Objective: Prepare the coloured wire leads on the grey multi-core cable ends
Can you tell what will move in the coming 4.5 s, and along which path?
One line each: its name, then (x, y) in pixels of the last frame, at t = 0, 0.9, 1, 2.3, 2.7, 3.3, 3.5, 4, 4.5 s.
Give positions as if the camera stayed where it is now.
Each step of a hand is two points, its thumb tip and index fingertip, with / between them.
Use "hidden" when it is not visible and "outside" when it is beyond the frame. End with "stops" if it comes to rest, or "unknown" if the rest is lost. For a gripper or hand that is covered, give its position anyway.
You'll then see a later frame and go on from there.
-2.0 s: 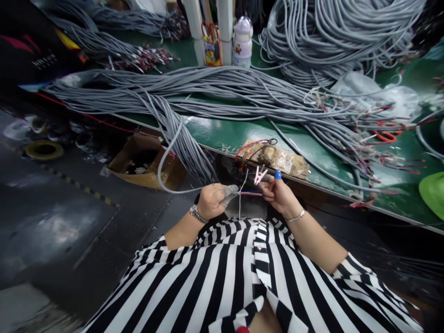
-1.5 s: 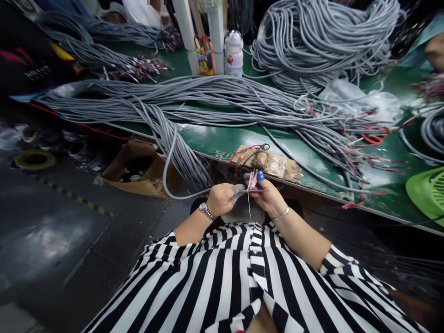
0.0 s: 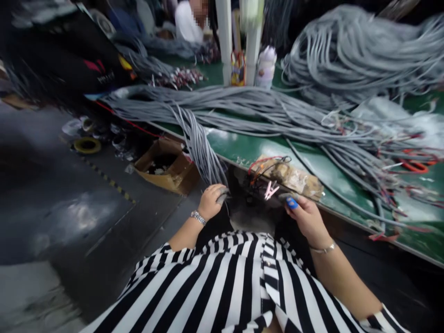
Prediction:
grey multi-core cable with coloured leads: hidden hidden hidden (231, 220) (246, 226) (258, 217) (256, 213) (238, 211) (217, 208)
left hand: (224, 194)/(228, 190) (286, 126)/(275, 126) (289, 81)/(278, 91) (229, 230)/(234, 228) (245, 235)/(245, 230) (262, 222)/(258, 226) (260, 218)/(256, 222) (242, 210)/(239, 208) (219, 211)/(218, 210)
right hand: (288, 199)/(287, 203) (341, 172)/(330, 174) (342, 172)/(330, 173) (323, 187)/(320, 180) (262, 234)/(260, 223) (266, 216)/(269, 212) (265, 214)/(267, 207) (238, 238)/(231, 237) (228, 219)/(223, 208)

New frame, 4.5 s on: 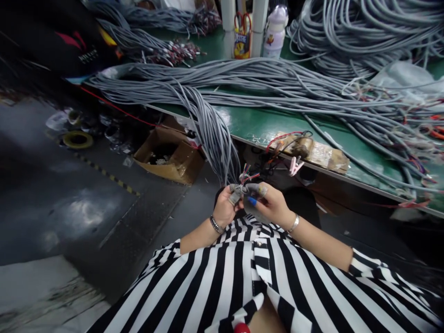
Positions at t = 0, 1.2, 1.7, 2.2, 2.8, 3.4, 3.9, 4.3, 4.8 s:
grey multi-core cable with coloured leads: (239, 189) (261, 188) (266, 180) (260, 182) (280, 192) (281, 197) (272, 183) (271, 188) (270, 193)
left hand: (243, 191)/(240, 192) (261, 188)/(261, 194) (267, 181)/(268, 188) (257, 181)/(259, 189) (281, 194)/(282, 190) (274, 202)/(280, 199) (275, 186)/(268, 181) (274, 191)/(270, 194) (277, 193)/(269, 202)
right hand: (253, 198)/(247, 188) (276, 187)/(274, 190) (290, 186)/(285, 186) (287, 191)/(287, 196) (327, 185)/(319, 192) (303, 194)/(308, 201) (309, 192)/(303, 191) (294, 192)/(288, 190) (291, 194)/(290, 196)

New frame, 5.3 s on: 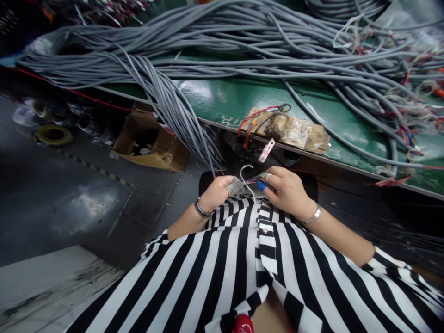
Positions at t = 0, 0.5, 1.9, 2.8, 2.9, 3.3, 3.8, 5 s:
grey multi-core cable with coloured leads: (241, 183) (242, 183) (243, 183) (244, 183) (243, 183) (243, 183) (243, 183) (215, 165)
left hand: (245, 186)/(241, 192) (245, 186)/(241, 192) (247, 185)/(245, 189) (247, 184)/(244, 189) (247, 184)/(244, 189) (248, 183)/(243, 189) (247, 184)/(242, 190) (223, 165)/(221, 171)
right hand: (262, 184)/(262, 186) (262, 183)/(263, 185) (263, 185)/(265, 186) (262, 185)/(265, 185) (262, 186)/(265, 186) (262, 185)/(264, 184) (259, 188)/(260, 186) (261, 201)/(261, 206)

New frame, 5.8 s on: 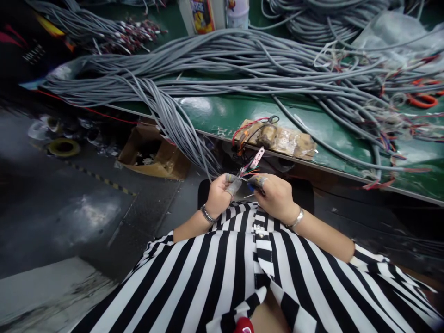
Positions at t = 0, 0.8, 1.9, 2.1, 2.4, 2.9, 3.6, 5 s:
grey multi-core cable with coloured leads: (237, 179) (236, 183) (233, 190) (230, 187) (232, 187) (232, 189) (229, 193) (227, 188)
left hand: (244, 182)/(238, 183) (245, 184)/(238, 183) (239, 197)/(237, 199) (231, 188)/(231, 191) (233, 190)/(233, 190) (236, 194)/(236, 193) (232, 195)/(232, 196) (223, 191)/(229, 191)
right hand: (255, 188)/(251, 184) (235, 204)/(232, 205) (241, 180)/(236, 175) (249, 187)/(245, 181) (238, 192)/(243, 194) (236, 191)/(239, 193) (239, 192)/(239, 194) (250, 178)/(252, 181)

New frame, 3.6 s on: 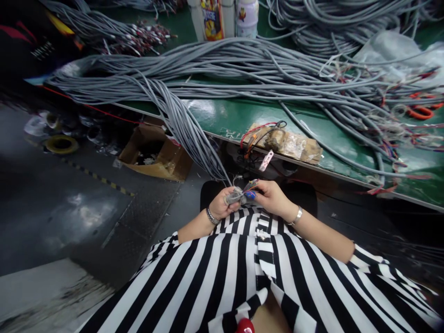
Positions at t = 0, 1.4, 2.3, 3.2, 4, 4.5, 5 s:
grey multi-core cable with coloured leads: (238, 193) (235, 189) (233, 187) (230, 185) (230, 200) (249, 171) (255, 168)
left hand: (241, 195)/(240, 197) (232, 191)/(237, 192) (238, 189)/(236, 185) (229, 180)/(231, 181) (226, 201)/(232, 201) (253, 176)/(252, 173) (259, 172)/(257, 171)
right hand: (248, 193)/(247, 195) (257, 180)/(260, 182) (239, 210)/(245, 214) (237, 213)/(244, 216) (264, 189)/(264, 194) (277, 152)/(272, 168) (275, 149)/(270, 163)

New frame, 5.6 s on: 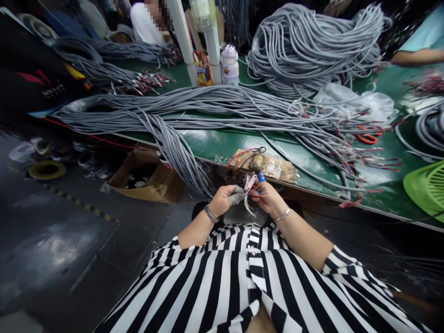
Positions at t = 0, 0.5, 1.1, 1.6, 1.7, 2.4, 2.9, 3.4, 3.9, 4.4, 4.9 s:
grey multi-core cable with coloured leads: (243, 192) (231, 216) (241, 191) (243, 193) (243, 195) (232, 210) (231, 199) (227, 213) (229, 215) (240, 189) (242, 193)
left hand: (245, 197)/(244, 198) (233, 219)/(234, 217) (244, 194)/(243, 192) (246, 197)/(245, 196) (245, 200)/(244, 199) (234, 214)/(236, 208) (229, 204)/(230, 201) (228, 218)/(230, 220) (227, 216)/(230, 216) (240, 191)/(239, 193) (243, 196)/(241, 198)
right hand: (259, 173)/(253, 186) (263, 174)/(254, 188) (254, 174)/(254, 185) (258, 174)/(251, 185) (262, 174)/(254, 186) (245, 209)/(247, 209) (244, 211)/(246, 215) (239, 222)/(229, 213) (267, 184)/(267, 194) (258, 175)/(251, 187) (257, 169)/(254, 184)

